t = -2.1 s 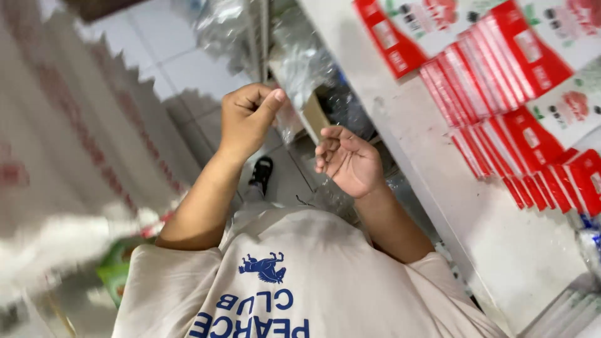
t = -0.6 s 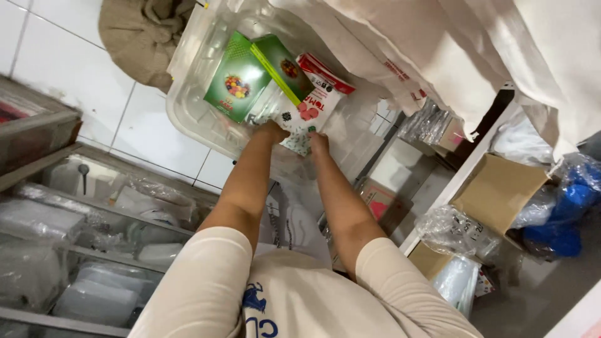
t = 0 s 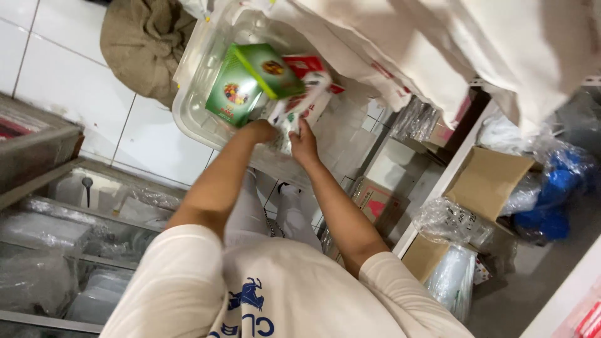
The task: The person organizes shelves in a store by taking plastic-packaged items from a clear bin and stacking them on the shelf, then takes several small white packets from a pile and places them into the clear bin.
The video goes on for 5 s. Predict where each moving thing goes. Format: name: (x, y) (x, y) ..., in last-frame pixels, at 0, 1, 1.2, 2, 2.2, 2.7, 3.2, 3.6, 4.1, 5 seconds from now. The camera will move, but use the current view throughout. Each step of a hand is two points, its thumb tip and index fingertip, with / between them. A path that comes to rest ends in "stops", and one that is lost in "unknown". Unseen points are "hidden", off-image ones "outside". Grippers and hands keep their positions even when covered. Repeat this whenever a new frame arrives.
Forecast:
red and white Tomat plastic bag pack: (300, 105) outside outside outside outside outside outside outside outside outside
left hand: (280, 136)/(266, 137) (436, 281)/(450, 298) (483, 326)/(495, 323) (507, 331)/(516, 334) (503, 324)/(509, 317) outside outside outside outside outside
right hand: (289, 132)/(295, 116) outside outside outside outside/(528, 337) outside outside outside outside outside

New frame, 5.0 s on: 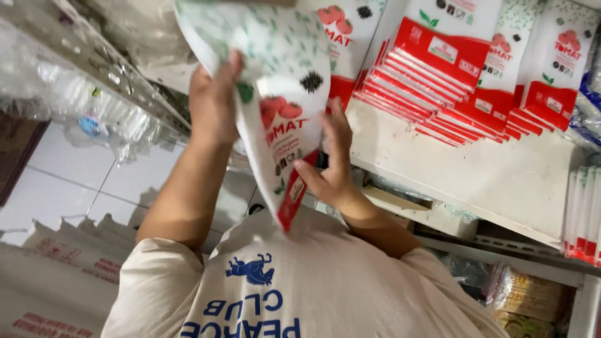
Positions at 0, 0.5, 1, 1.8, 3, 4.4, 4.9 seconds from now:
red and white Tomat plastic bag pack: (274, 103) (318, 63) (319, 36) (117, 35) stops
red and white Tomat plastic bag pack: (149, 301) (149, 301) (149, 301) (149, 301) (149, 301) (158, 241) (143, 257)
left hand: (239, 58)/(251, 57) (320, 15)/(310, 3) (298, 14)/outside (157, 194)/(147, 167) (75, 336)/(92, 320) (147, 268)/(151, 272) (137, 286)/(146, 286)
right hand: (297, 163)/(319, 115) (350, 137)/(344, 118) (351, 130)/(330, 120) (226, 180)/(213, 180) (94, 290)/(91, 294) (149, 256)/(156, 254) (121, 270)/(122, 265)

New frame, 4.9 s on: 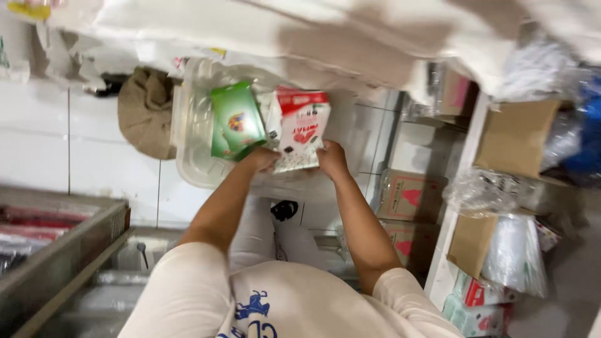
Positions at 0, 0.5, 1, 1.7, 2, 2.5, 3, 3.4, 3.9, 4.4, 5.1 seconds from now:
red and white Tomat plastic bag pack: (300, 131) outside outside outside outside outside outside outside outside outside outside
left hand: (280, 154)/(278, 158) (236, 153)/(255, 162) (362, 201)/(397, 212) (576, 282)/(591, 282) outside outside outside outside outside outside outside
right hand: (316, 147)/(317, 141) (341, 290)/(319, 275) (355, 267)/(340, 244) outside outside outside outside outside outside outside outside

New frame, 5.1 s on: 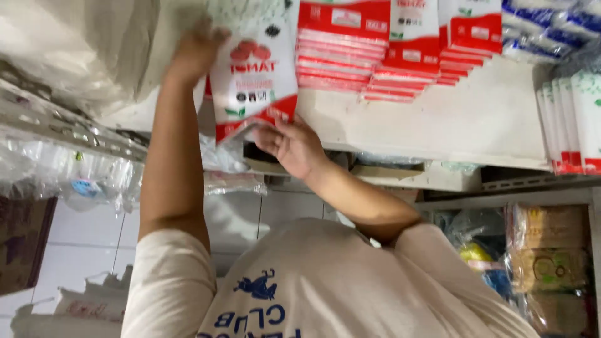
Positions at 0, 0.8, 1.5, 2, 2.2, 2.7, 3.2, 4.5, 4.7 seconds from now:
red and white Tomat plastic bag pack: (253, 68) (296, 47) outside stops
red and white Tomat plastic bag pack: (198, 304) (198, 304) (198, 304) (198, 304) (198, 304) (198, 304) (198, 304) (138, 274) (126, 307)
left hand: (226, 31)/(215, 19) (270, 31)/(262, 23) (217, 122)/(199, 94) (178, 286)/(179, 259) (174, 311)/(175, 288) (135, 323)/(144, 310) (105, 334)/(116, 324) (121, 321)/(126, 320) outside
right hand: (281, 119)/(274, 109) (306, 102)/(298, 93) (280, 136)/(263, 135) (204, 229)/(192, 231) (185, 246)/(174, 248) (144, 263)/(140, 266) (143, 272)/(146, 273) (141, 288)/(142, 285) (116, 305)/(116, 304)

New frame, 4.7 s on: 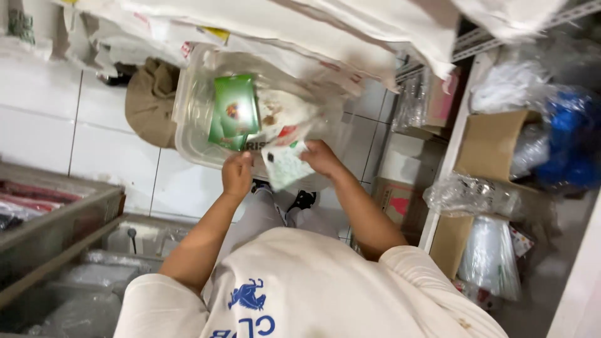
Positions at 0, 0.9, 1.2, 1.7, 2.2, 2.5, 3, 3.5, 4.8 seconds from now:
red and white Tomat plastic bag pack: (286, 158) outside outside hidden outside outside outside outside outside
left hand: (248, 155)/(251, 163) (392, 219)/(403, 209) (451, 263)/(460, 246) (530, 331)/(537, 307) outside outside outside outside unknown
right hand: (300, 157)/(296, 153) (383, 271)/(401, 249) (490, 264)/(556, 238) (530, 296)/(586, 258) (597, 328)/(590, 292) outside outside outside outside

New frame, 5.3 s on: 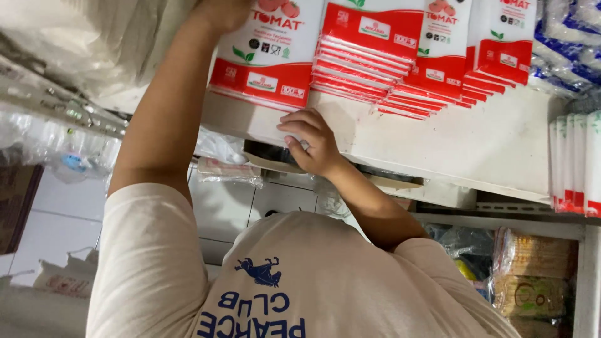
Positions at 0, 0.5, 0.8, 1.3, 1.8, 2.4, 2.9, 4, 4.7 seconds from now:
red and white Tomat plastic bag pack: (270, 33) (248, 28) (201, 48) (201, 48) hidden hidden hidden hidden hidden
left hand: (254, 4)/outside (213, 87)/(193, 56) (201, 134)/(165, 108) (179, 267)/(168, 250) outside/(174, 319) outside outside outside outside
right hand: (288, 138)/(282, 129) (260, 126)/(253, 120) (217, 137)/(208, 123) (230, 225)/(220, 222) (191, 296)/(183, 297) outside outside outside outside

